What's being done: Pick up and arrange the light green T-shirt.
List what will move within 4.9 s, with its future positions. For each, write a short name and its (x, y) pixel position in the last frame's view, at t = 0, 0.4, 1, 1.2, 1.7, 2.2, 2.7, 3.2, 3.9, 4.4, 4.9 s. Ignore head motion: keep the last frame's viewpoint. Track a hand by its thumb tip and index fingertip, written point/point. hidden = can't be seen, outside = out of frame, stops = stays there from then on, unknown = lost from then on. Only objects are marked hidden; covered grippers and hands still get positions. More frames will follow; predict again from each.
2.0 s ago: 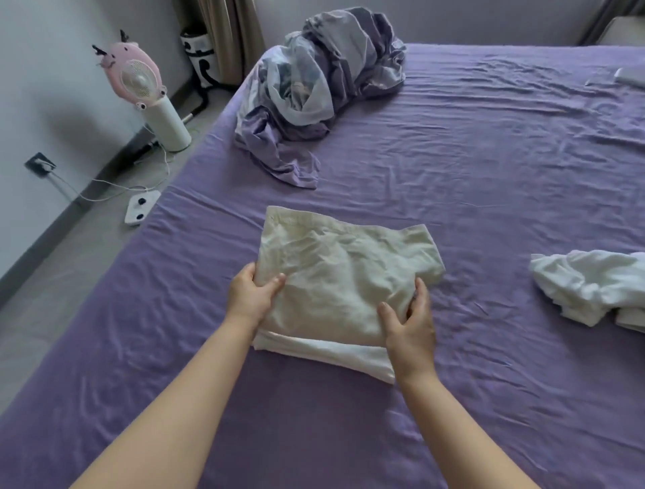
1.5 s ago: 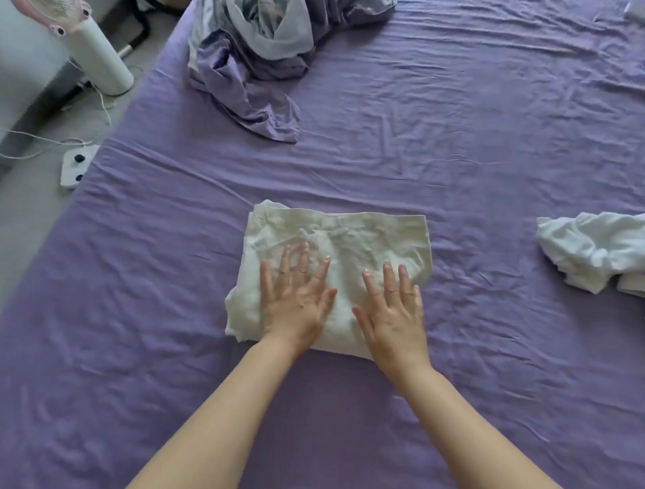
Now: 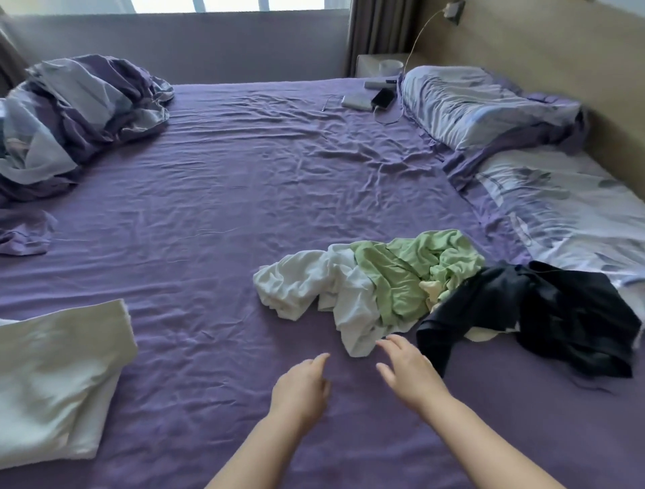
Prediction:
light green T-shirt: (415, 270) (415, 270) (461, 265) (463, 303) (394, 313) hidden hidden hidden hidden hidden hidden
left hand: (325, 367)/(326, 338) (363, 339)/(359, 314) (438, 300)/(431, 245) (500, 265)/(508, 259) unknown
right hand: (376, 358)/(373, 335) (383, 331)/(379, 309) (451, 302)/(437, 273) (528, 274)/(526, 228) (624, 377)/outside unknown

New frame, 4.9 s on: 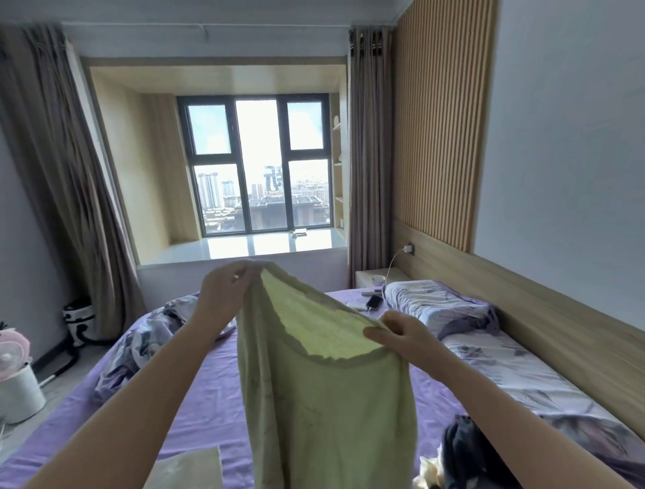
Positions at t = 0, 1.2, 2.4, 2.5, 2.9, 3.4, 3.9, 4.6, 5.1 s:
light green T-shirt: (328, 403) (292, 404) outside outside outside outside outside outside outside
left hand: (256, 265)/(264, 267) (240, 283)/(241, 285) (195, 306)/(200, 316) (195, 327)/(202, 330) (152, 406)/(88, 448) (187, 474)/outside outside outside outside
right hand: (363, 332)/(386, 336) (351, 310)/(347, 305) (371, 310)/(388, 315) (370, 360)/(403, 351) (485, 442)/(503, 444) (415, 463)/(456, 466) outside outside outside

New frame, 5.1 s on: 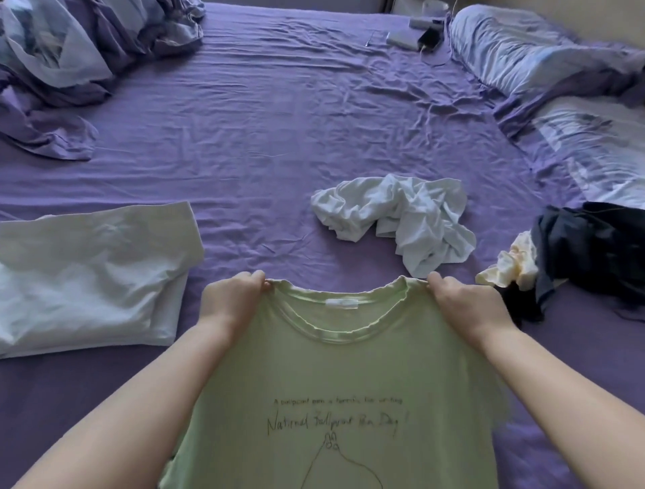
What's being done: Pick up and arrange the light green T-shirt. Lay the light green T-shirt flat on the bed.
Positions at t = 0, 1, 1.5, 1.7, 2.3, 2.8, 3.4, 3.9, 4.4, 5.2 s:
light green T-shirt: (338, 413) (338, 373) (373, 367) (373, 364) (334, 375) (322, 380) (356, 366) (365, 346) stops
black and cream clothes bundle: (584, 254) (584, 254) (584, 254) (584, 254) (584, 254) (584, 254) (584, 254) (584, 254) (560, 238) (542, 233)
left hand: (264, 278)/(253, 286) (317, 275)/(321, 255) (402, 261)/(412, 266) (397, 263)/(405, 270) (456, 329)/(460, 333) (425, 323)/(439, 333) (467, 311)/(466, 301) (514, 271)/(497, 254) (534, 197)/(547, 193) (452, 281)/(454, 275)
right hand: (460, 318)/(450, 297) (398, 280)/(410, 279) (453, 302)/(470, 305) (468, 305)/(476, 303) (458, 337)/(457, 326) (456, 378)/(455, 352) (588, 322)/(582, 311) (531, 293)/(551, 273) (513, 218)/(519, 193) (505, 293)/(505, 282)

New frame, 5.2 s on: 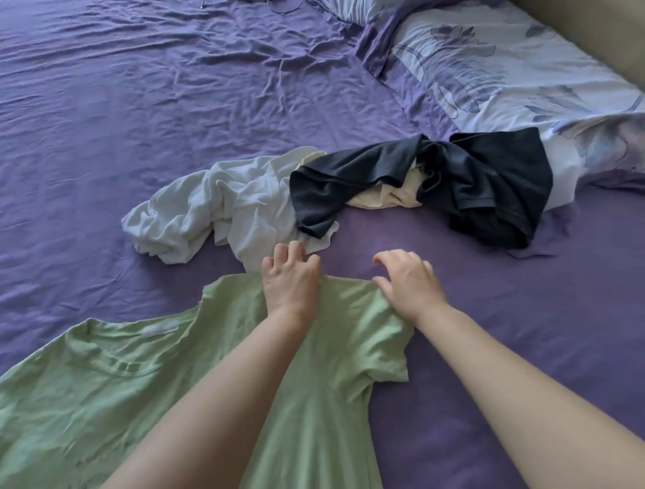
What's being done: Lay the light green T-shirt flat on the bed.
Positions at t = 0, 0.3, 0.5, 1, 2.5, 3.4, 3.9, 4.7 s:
light green T-shirt: (181, 408) (183, 439) (184, 449) (187, 453) (184, 468) (162, 485) outside outside
left hand: (311, 277)/(314, 268) (351, 367)/(353, 353) (349, 392)/(345, 367) (354, 381)/(349, 346) (255, 432)/(244, 395) outside outside outside
right hand: (375, 273)/(376, 258) (385, 358)/(404, 321) (386, 381)/(415, 347) (433, 341)/(417, 311) (297, 353)/(314, 330) outside outside outside

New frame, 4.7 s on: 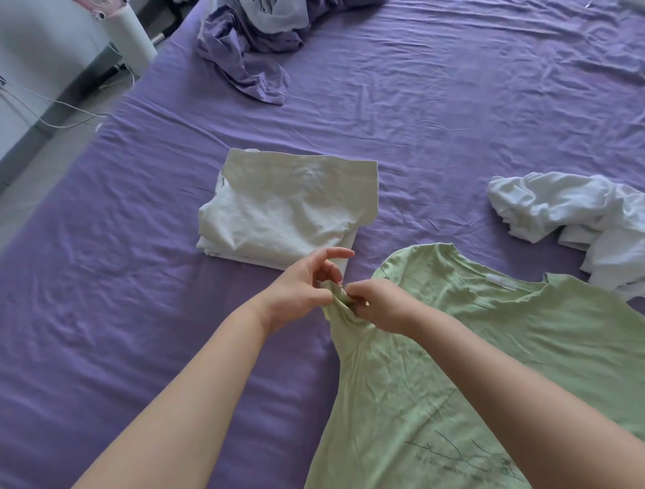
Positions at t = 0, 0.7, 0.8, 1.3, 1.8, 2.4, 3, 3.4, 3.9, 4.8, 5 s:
light green T-shirt: (474, 393) (469, 377) (463, 373) (443, 348) (443, 351) (471, 385) (467, 427) (476, 463) (494, 474) outside outside
left hand: (328, 300)/(354, 257) (329, 266)/(338, 264) (316, 252)/(330, 249) (316, 244)/(310, 243) (284, 225)/(278, 227) (421, 409)/(421, 370) (459, 483)/(429, 434) outside outside outside outside
right hand: (356, 304)/(348, 309) (364, 288)/(349, 272) (368, 283)/(348, 265) (382, 258)/(379, 254) (389, 252)/(399, 238) (454, 406)/(461, 370) outside outside outside outside outside

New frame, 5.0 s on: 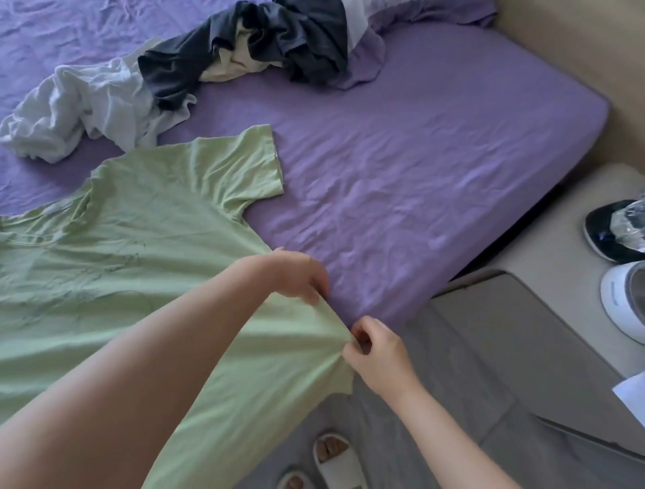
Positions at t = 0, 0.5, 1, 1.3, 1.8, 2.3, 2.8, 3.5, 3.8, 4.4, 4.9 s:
light green T-shirt: (141, 302) (142, 316) (114, 343) (127, 347) (84, 366) (37, 406) (82, 377) (109, 355) (105, 335) (96, 282) (94, 276)
left hand: (319, 298)/(327, 293) (345, 323)/(342, 324) (266, 369)/(247, 311) (172, 469)/(161, 433) outside outside outside (141, 415)/(118, 380) (124, 350)/(116, 314) (90, 225)/(77, 198) (29, 216)/(30, 209)
right hand: (349, 346)/(355, 344) (360, 382)/(362, 366) (366, 373)/(355, 346) (260, 433)/(240, 399) outside outside outside/(110, 427) (163, 399)/(156, 355) (114, 348)/(138, 306) (85, 236)/(81, 199) (73, 187)/(98, 188)

